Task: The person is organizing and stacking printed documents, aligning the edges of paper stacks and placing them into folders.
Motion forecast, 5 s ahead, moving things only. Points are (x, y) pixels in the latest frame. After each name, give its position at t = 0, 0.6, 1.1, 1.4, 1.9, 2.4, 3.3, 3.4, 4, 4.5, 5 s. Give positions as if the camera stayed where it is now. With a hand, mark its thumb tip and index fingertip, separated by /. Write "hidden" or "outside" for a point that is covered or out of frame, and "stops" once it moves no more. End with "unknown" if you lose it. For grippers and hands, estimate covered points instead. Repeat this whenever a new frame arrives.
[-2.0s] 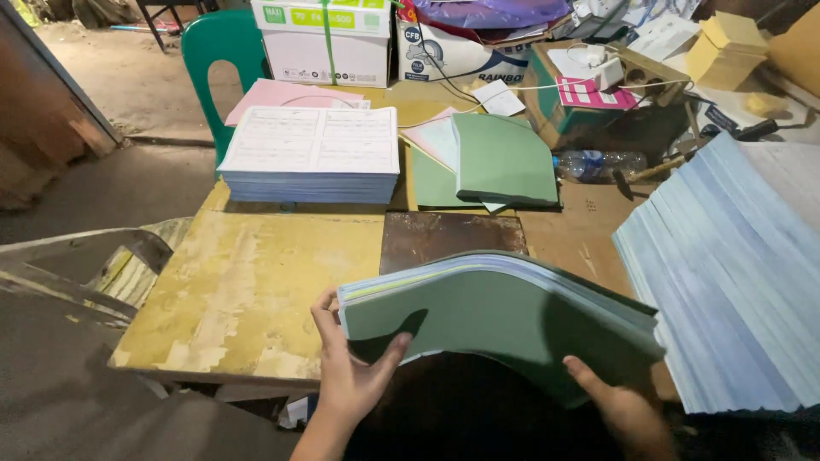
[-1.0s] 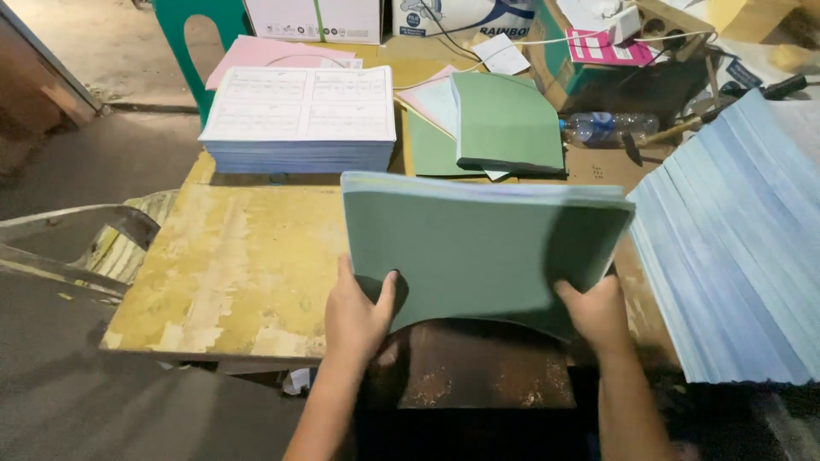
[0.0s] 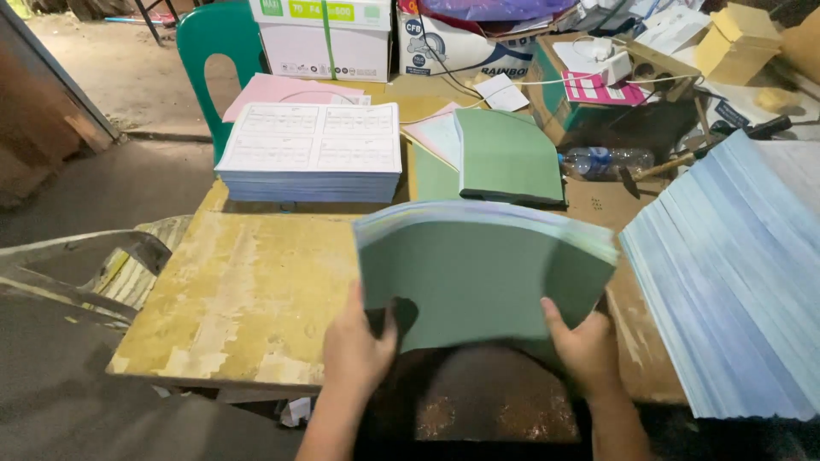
green-covered stack of colored paper: (480, 273) (479, 321) (465, 303) (489, 308) (484, 288) (481, 322) (488, 324) (485, 310) (503, 273) (477, 277) (481, 311)
left hand: (398, 314)/(377, 287) (383, 316)/(350, 279) (378, 335)/(387, 284) (378, 335)/(347, 286) (392, 323)/(393, 278) (381, 315)/(360, 272) (390, 322)/(372, 268) (390, 312)/(369, 270) (378, 316)/(364, 283) (393, 312)/(376, 283) (383, 326)/(356, 275)
right hand: (540, 307)/(557, 289) (576, 341)/(588, 282) (535, 327)/(544, 299) (629, 355)/(622, 349) (542, 313)/(565, 286) (591, 346)/(593, 319) (594, 327)/(600, 274) (581, 315)/(580, 281) (600, 343)/(618, 369) (542, 310)/(559, 305) (585, 341)/(602, 361)

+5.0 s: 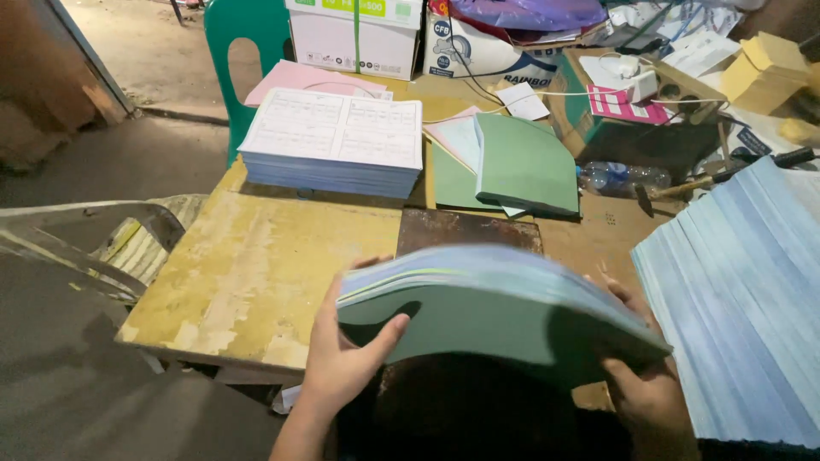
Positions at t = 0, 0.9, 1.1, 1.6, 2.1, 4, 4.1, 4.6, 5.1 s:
green-covered stack of colored paper: (497, 311) (508, 298) (494, 308) (509, 277) (488, 304) (493, 320) (489, 294) (523, 261) (470, 298)
left hand: (403, 316)/(377, 264) (403, 306)/(387, 262) (396, 298)/(375, 255) (408, 303)/(408, 275) (397, 301)/(381, 270) (394, 317)/(375, 275) (393, 309)/(372, 280) (391, 314)/(385, 277) (387, 311)/(349, 276)
right hand: (596, 352)/(612, 373) (605, 349)/(635, 356) (590, 327)/(592, 285) (568, 319)/(578, 352) (586, 336)/(593, 323) (604, 345)/(599, 329) (566, 332)/(573, 334) (596, 345)/(625, 406) (558, 314)/(564, 301)

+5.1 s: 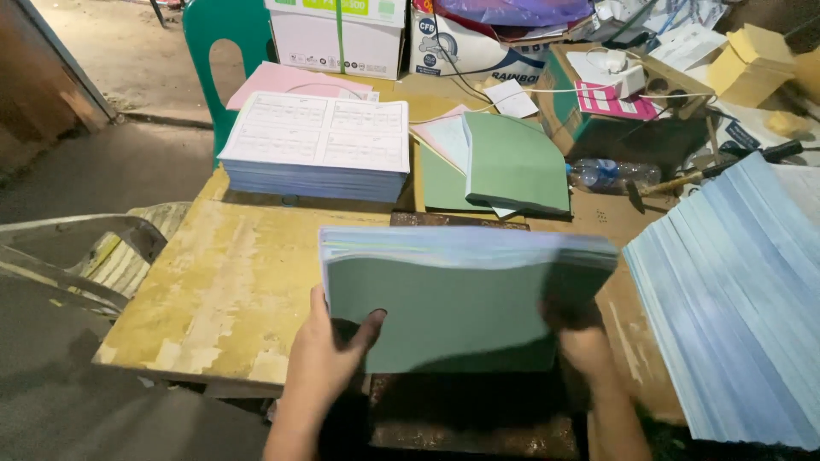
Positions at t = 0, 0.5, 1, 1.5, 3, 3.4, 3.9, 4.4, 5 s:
green-covered stack of colored paper: (464, 297) (496, 302) (484, 289) (481, 317) (496, 269) (480, 299) (509, 268) (500, 302) (479, 280)
left hand: (378, 315)/(339, 280) (381, 324)/(368, 278) (379, 315)/(374, 282) (382, 314)/(369, 268) (388, 301)/(388, 279) (378, 295)/(356, 260) (386, 300)/(387, 269) (387, 313)/(379, 287) (393, 308)/(361, 281)
right hand: (553, 310)/(559, 296) (586, 340)/(601, 359) (537, 320)/(555, 336) (587, 340)/(598, 276) (573, 325)/(604, 359) (581, 337)/(588, 315) (575, 318)/(587, 354) (594, 371)/(595, 354) (551, 327)/(565, 351)

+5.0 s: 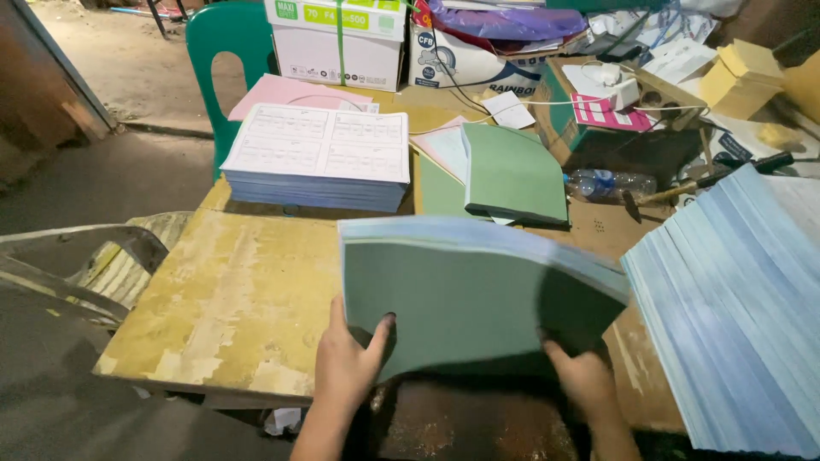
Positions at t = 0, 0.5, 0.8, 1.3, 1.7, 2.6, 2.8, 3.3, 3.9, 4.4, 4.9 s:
green-covered stack of colored paper: (477, 295) (499, 321) (490, 319) (502, 288) (475, 303) (497, 331) (484, 333) (502, 294) (470, 285) (477, 323) (456, 331)
left hand: (391, 323)/(359, 296) (384, 347)/(370, 315) (394, 326)/(371, 291) (382, 330)/(379, 300) (389, 316)/(361, 289) (379, 342)/(379, 315) (384, 332)/(366, 299) (396, 328)/(389, 291) (395, 317)/(371, 287) (377, 335)/(363, 287) (367, 328)/(364, 296)
right hand: (549, 342)/(564, 366) (657, 407)/(626, 386) (598, 356)/(607, 366) (572, 350)/(584, 338) (561, 343)/(567, 360) (593, 349)/(594, 347) (594, 356)/(603, 353) (569, 346)/(582, 364) (535, 324)/(548, 345) (586, 356)/(605, 312) (427, 327)/(426, 236)

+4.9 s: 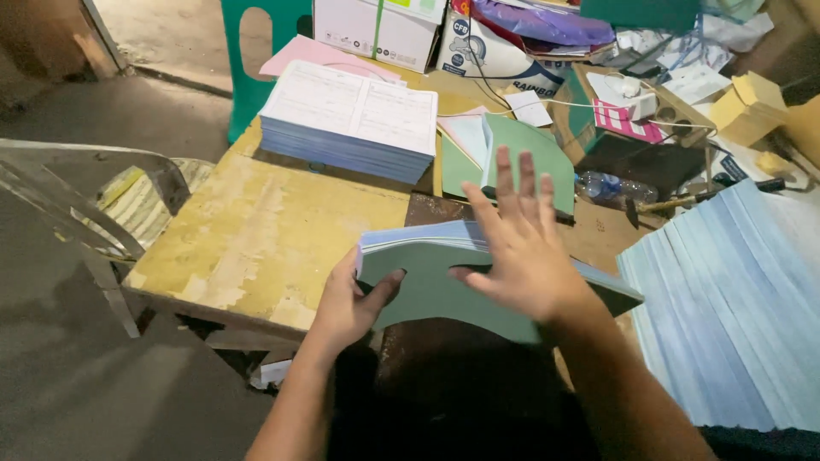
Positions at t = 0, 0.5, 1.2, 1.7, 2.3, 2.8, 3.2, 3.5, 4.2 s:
green-covered stack of colored paper: (480, 282) (505, 280) (553, 272) (588, 233) (558, 246) (538, 254) (603, 222) (551, 263) (559, 264)
left hand: (399, 269)/(395, 243) (435, 249)/(358, 212) (506, 276)/(462, 238) (505, 271)/(484, 211) (495, 286)/(505, 231) (490, 258)/(451, 233) (516, 266)/(492, 214) (493, 264)/(441, 210) (509, 269)/(456, 197)
right hand: (453, 275)/(467, 191) (566, 287)/(579, 269) (577, 306)/(589, 289) (573, 295)/(576, 279) (542, 294)/(558, 296) (556, 284)/(570, 286) (569, 301)/(581, 300) (567, 297)/(571, 288) (576, 311)/(591, 292)

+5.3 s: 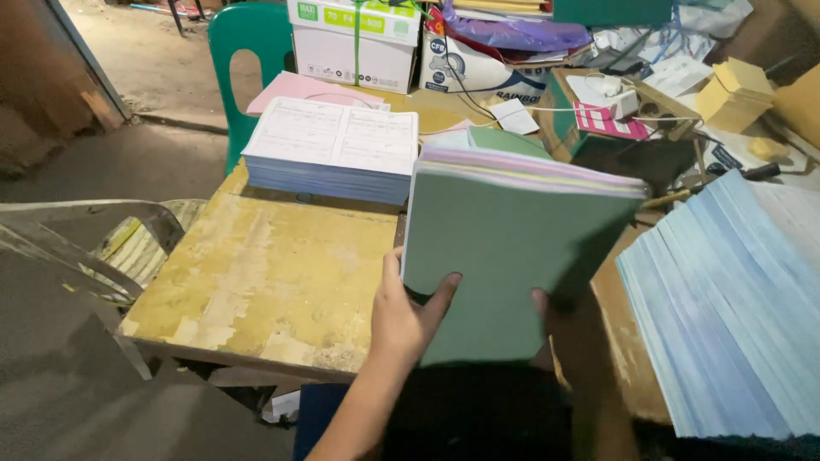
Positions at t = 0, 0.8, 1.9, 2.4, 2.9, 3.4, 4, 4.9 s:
green-covered stack of colored paper: (510, 250) (511, 244) (515, 254) (513, 276) (544, 237) (498, 248) (527, 260) (522, 261)
left hand: (451, 278)/(422, 247) (451, 274)/(416, 236) (449, 298)/(453, 241) (451, 278)/(415, 225) (455, 283)/(441, 228) (450, 276)/(417, 253) (473, 280)/(435, 217) (476, 254)/(439, 193)
right hand: (537, 291)/(544, 297) (546, 278)/(557, 282) (516, 291)/(540, 275) (561, 303)/(565, 289) (541, 298)/(541, 294) (535, 286)/(554, 269) (564, 302)/(576, 263) (569, 270)/(589, 237)

